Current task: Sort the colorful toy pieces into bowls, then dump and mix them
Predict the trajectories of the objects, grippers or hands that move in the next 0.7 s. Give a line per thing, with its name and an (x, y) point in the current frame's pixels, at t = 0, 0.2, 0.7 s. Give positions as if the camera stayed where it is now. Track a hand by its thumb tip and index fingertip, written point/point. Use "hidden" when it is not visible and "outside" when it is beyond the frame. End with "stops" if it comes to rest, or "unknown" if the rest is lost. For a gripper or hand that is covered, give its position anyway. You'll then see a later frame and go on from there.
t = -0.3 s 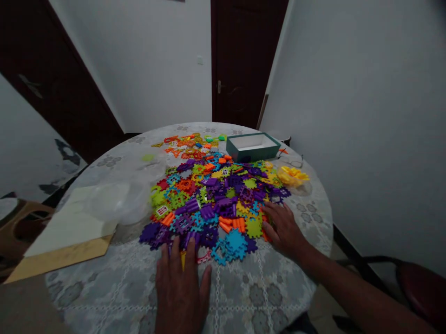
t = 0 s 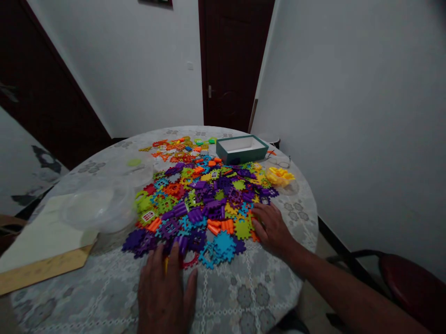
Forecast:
right hand: (256, 221)/(251, 212) (258, 217)/(257, 219) (272, 208)/(267, 206)

